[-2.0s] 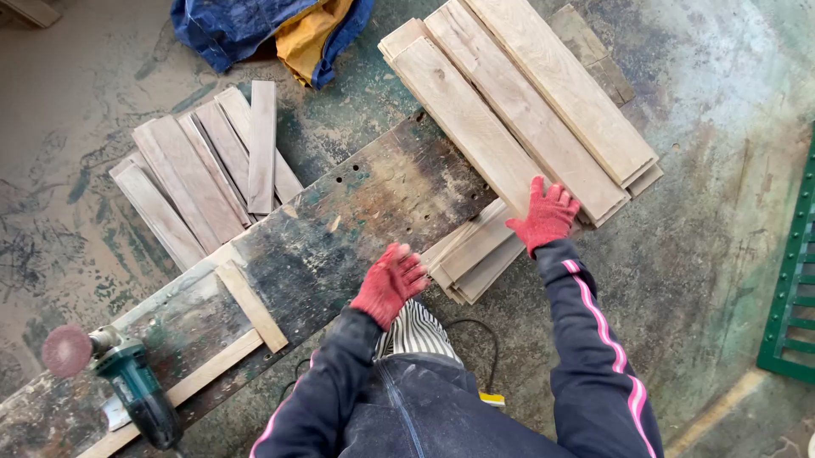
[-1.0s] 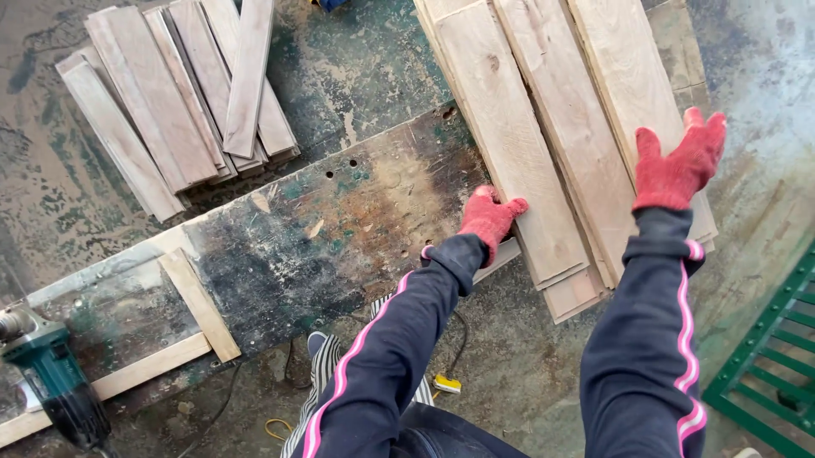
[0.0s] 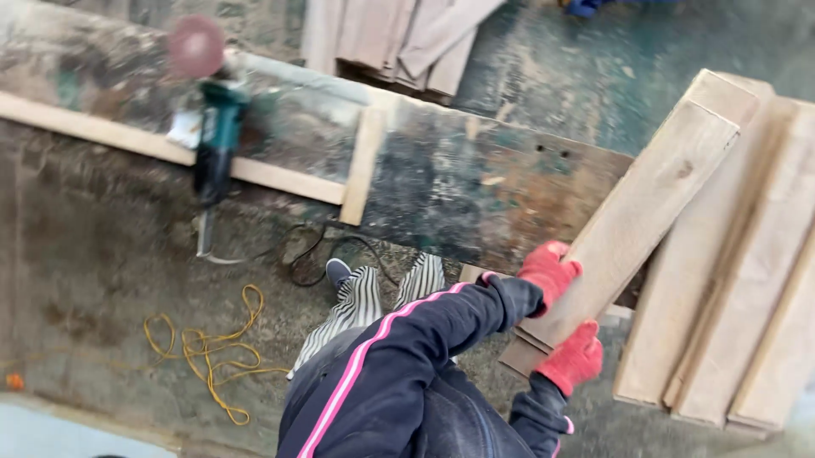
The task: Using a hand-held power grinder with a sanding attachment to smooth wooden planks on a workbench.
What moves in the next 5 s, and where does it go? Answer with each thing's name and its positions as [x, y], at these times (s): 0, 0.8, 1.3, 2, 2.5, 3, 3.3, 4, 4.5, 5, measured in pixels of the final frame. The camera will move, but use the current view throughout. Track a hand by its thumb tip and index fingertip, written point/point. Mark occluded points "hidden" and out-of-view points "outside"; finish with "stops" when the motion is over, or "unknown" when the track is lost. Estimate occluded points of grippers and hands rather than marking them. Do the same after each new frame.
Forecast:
teal angle grinder with sanding disc: [216, 125] [216, 125] [216, 125] [216, 125] [216, 125] [216, 125] [216, 125] [216, 125] [326, 76] [17, 111]
small stack of knotted wooden planks: [630, 223] [0, 281] outside outside [63, 59] [89, 71] [47, 55] stops
long pale wooden plank: [633, 229] [415, 161] [314, 145] stops
left hand: [580, 263]/[571, 253] [93, 312]/[96, 310] outside/[5, 283] [110, 323]/[116, 314] [66, 258]/[79, 253] outside [22, 64]/[29, 40] [74, 57]/[86, 41] [39, 67]/[40, 52] outside/[6, 100]
right hand: [593, 321]/[576, 340] [406, 246]/[438, 236] outside/[18, 280] [31, 111]/[41, 109] [99, 43]/[129, 40] [139, 68]/[165, 67] [158, 92]/[185, 75] [222, 86]/[237, 67] [299, 104]/[327, 96] outside

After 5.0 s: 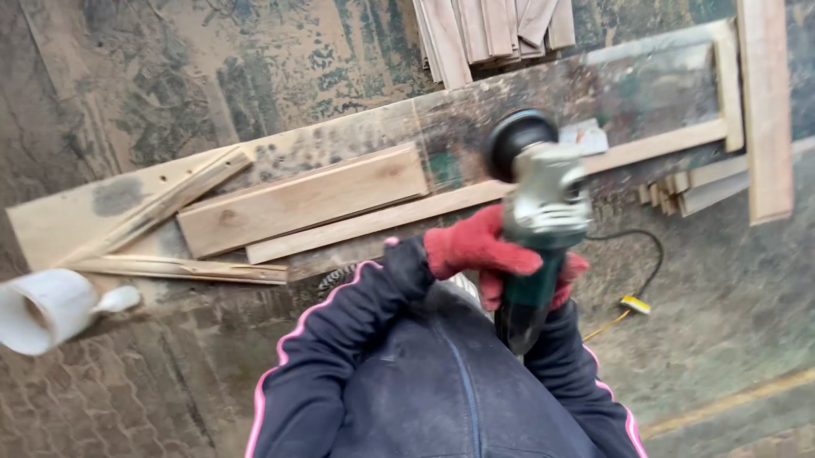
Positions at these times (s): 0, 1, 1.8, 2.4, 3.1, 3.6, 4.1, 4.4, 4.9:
teal angle grinder with sanding disc: [540, 229] [419, 386] [365, 392] [286, 332] [329, 279] [340, 259] [362, 295] [377, 308] [355, 289]
left hand: [520, 268]/[544, 219] [433, 363]/[452, 347] [434, 385]/[429, 335] [388, 339]/[388, 286] [426, 301]/[422, 256] [431, 289]/[427, 249] [425, 317]/[429, 274] [444, 334]/[451, 271] [423, 317]/[430, 277]
right hand: [568, 271]/[525, 259] [401, 397]/[426, 362] [406, 387]/[425, 340] [380, 333]/[403, 317] [375, 259]/[419, 237] [385, 253]/[444, 213] [403, 281]/[466, 257] [429, 272]/[493, 258] [383, 347]/[400, 300]

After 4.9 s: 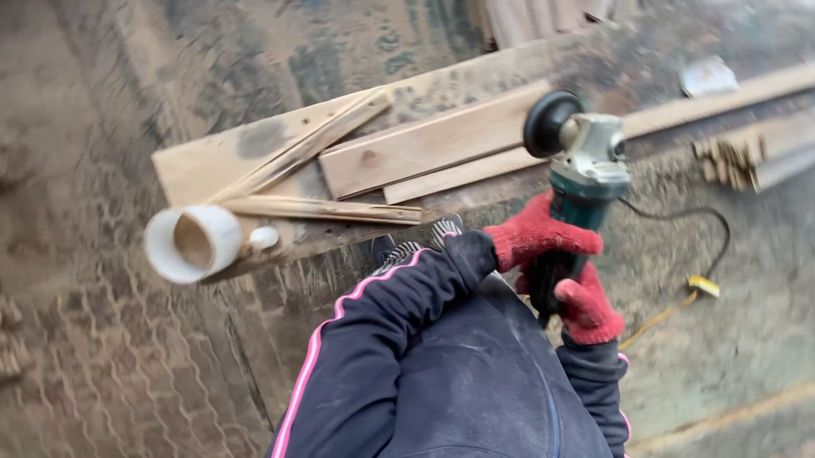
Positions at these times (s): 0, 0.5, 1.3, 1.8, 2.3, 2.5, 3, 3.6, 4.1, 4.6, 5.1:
teal angle grinder with sanding disc: [582, 191] [478, 191] [477, 191] [465, 189] [457, 187] [454, 188] [447, 190] [437, 191] [418, 198] [403, 204] [426, 198]
left hand: [605, 243]/[594, 210] [514, 201]/[489, 192] [507, 201]/[484, 195] [499, 197]/[476, 192] [490, 195]/[469, 191] [486, 195]/[467, 191] [477, 195]/[460, 194] [468, 195]/[455, 193] [449, 197]/[437, 199] [436, 201]/[426, 206] [459, 200]/[445, 202]
right hand: [544, 284]/[544, 243] [473, 257]/[496, 235] [464, 259]/[486, 241] [458, 258]/[478, 240] [454, 261]/[474, 241] [452, 262]/[472, 242] [447, 265]/[466, 244] [444, 265]/[461, 241] [428, 272]/[442, 246] [418, 279]/[430, 250] [436, 272]/[453, 248]

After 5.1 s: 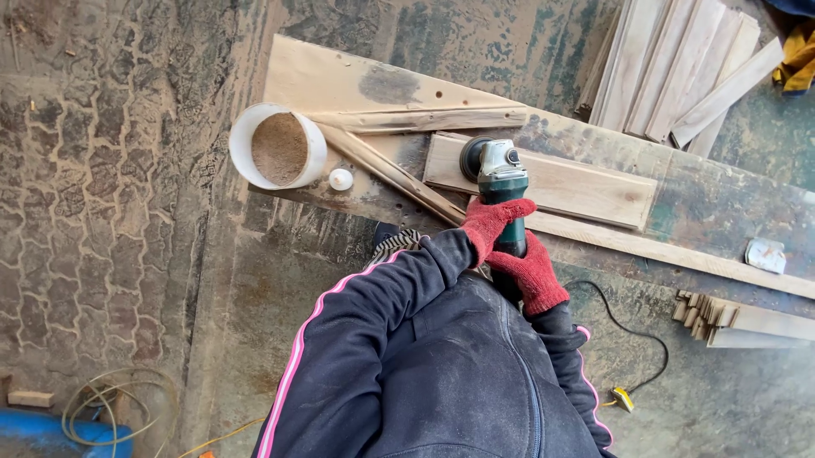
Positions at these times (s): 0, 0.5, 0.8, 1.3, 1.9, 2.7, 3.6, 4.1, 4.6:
teal angle grinder with sanding disc: [502, 187] [528, 192] [537, 193] [520, 189] [492, 180] [486, 178] [552, 203] [539, 202] [502, 195]
left hand: [534, 206]/[508, 201] [559, 213]/[531, 205] [569, 217]/[539, 207] [552, 211]/[524, 203] [522, 200]/[499, 194] [514, 197]/[492, 193] [581, 227]/[553, 215] [567, 226]/[538, 213] [529, 218]/[503, 209]
right hand: [475, 258]/[497, 246] [496, 259]/[516, 251] [500, 262]/[521, 252] [492, 259]/[514, 248] [469, 253]/[492, 241] [462, 250]/[485, 238] [514, 264]/[536, 260] [500, 266]/[523, 260] [471, 265]/[495, 253]

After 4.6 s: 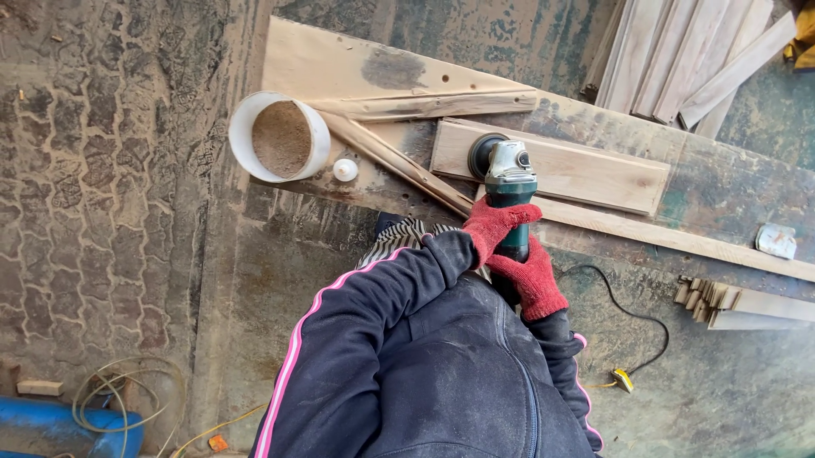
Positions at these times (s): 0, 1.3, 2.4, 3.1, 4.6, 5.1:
teal angle grinder with sanding disc: [511, 187] [528, 197] [488, 196] [492, 188] [533, 199] [499, 188]
left hand: [538, 212]/[511, 201] [558, 222]/[531, 210] [524, 215]/[501, 207] [525, 207]/[503, 200] [566, 224]/[539, 210] [531, 210]/[508, 200]
right hand: [476, 258]/[501, 246] [491, 263]/[517, 254] [474, 273]/[496, 250] [474, 265]/[498, 247] [499, 267]/[523, 256] [480, 266]/[503, 248]

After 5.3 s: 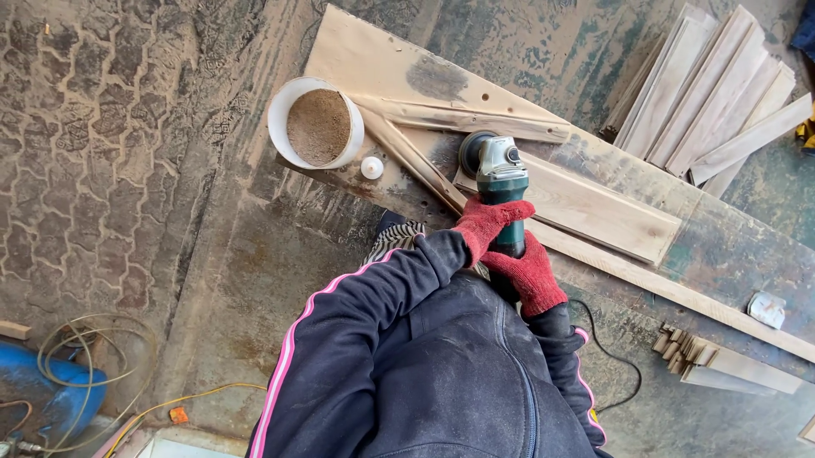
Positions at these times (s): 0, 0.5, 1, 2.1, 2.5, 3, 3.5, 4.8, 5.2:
teal angle grinder with sanding disc: [502, 184] [557, 214] [527, 207] [491, 202] [541, 212] [533, 202] [502, 183] [505, 192] [513, 193]
left hand: [530, 211]/[508, 200] [581, 244]/[557, 225] [556, 238]/[530, 220] [529, 224]/[506, 227] [570, 243]/[546, 226] [561, 229]/[537, 216] [534, 205]/[507, 199] [539, 217]/[515, 204] [544, 216]/[523, 207]
right hand: [473, 258]/[498, 244] [505, 265]/[528, 264] [488, 271]/[512, 261] [469, 273]/[493, 251] [499, 272]/[521, 264] [497, 266]/[520, 257] [475, 254]/[500, 242] [480, 263]/[504, 248] [486, 264]/[510, 251]

